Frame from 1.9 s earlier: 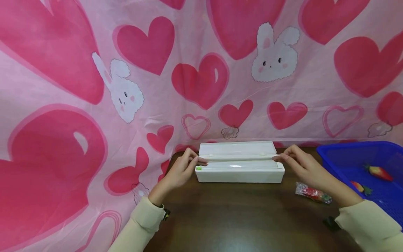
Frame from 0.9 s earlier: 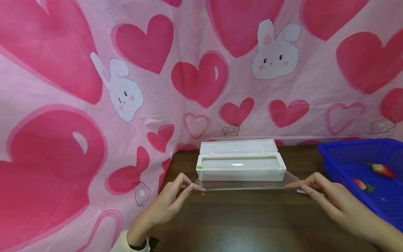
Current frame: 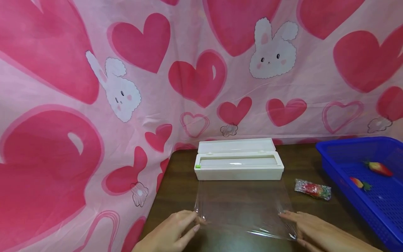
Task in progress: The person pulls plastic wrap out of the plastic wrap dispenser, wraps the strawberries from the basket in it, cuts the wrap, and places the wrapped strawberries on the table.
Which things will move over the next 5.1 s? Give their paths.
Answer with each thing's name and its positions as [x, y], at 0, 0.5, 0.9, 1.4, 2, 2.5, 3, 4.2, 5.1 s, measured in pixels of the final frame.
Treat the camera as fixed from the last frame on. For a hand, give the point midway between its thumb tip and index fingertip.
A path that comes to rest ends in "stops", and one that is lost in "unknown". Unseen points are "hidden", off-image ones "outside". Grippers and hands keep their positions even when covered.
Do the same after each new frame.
left hand: [200, 231] [205, 242] [206, 244] [204, 251] [201, 249] [200, 248] [201, 241] [206, 243] [227, 210]
right hand: [291, 232] [284, 226] [288, 250] outside outside outside outside [294, 238] [258, 206]

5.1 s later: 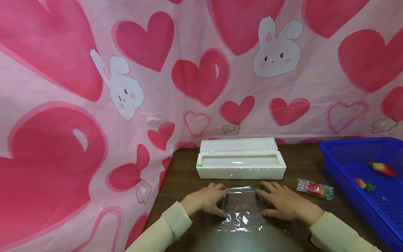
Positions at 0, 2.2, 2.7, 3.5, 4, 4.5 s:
red strawberry: [362, 183] hidden hidden [310, 164] [257, 189] [248, 188]
left hand: [229, 208] [218, 206] [218, 206] [239, 183] [255, 195] [247, 194]

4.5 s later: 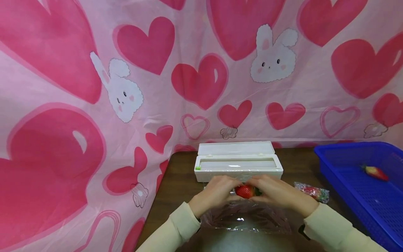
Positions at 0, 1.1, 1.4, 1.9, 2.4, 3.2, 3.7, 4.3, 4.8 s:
clear plastic wrap sheet: [244, 211] [244, 211] [244, 211] [243, 208] [242, 207] [243, 202] [243, 198] [242, 194] [242, 194]
left hand: [244, 197] [239, 200] [224, 200] [204, 230] [202, 224] [204, 215] [204, 206] [204, 192] [205, 187]
right hand: [248, 198] [245, 200] [258, 195] [286, 233] [287, 227] [285, 219] [283, 206] [280, 194] [278, 193]

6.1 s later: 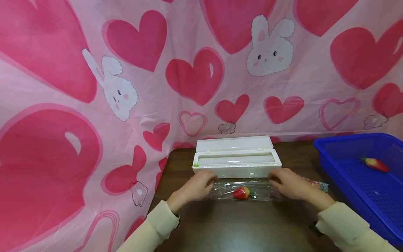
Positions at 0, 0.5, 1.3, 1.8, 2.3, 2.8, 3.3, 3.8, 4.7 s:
left hand: [216, 184] [211, 197] [215, 195] [232, 191] [211, 195] [208, 204] [206, 198] stops
right hand: [270, 185] [271, 193] [270, 195] [254, 191] [273, 194] [275, 207] [278, 205] [277, 200] [268, 201]

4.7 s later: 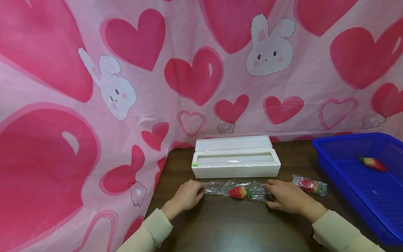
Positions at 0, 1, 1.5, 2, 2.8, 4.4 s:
clear plastic wrap sheet: [236, 190] [233, 189] [236, 188] [237, 188] [237, 183] [238, 182]
red strawberry: [238, 193] [238, 193] [239, 192] [238, 190] [237, 183] [236, 181]
left hand: [204, 196] [204, 197] [204, 197] [202, 193] [202, 183] [210, 187]
right hand: [267, 200] [261, 198] [270, 197] [274, 196] [273, 185] unknown

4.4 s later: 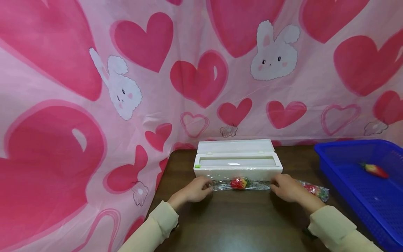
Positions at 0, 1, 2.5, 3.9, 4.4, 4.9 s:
clear plastic wrap sheet: [240, 184] [260, 185] [226, 185] [240, 185] stops
green slide cutter tab: [197, 167] hidden hidden hidden [278, 165] [278, 166]
left hand: [212, 189] [209, 184] [211, 180] [211, 181] [209, 185] [210, 189]

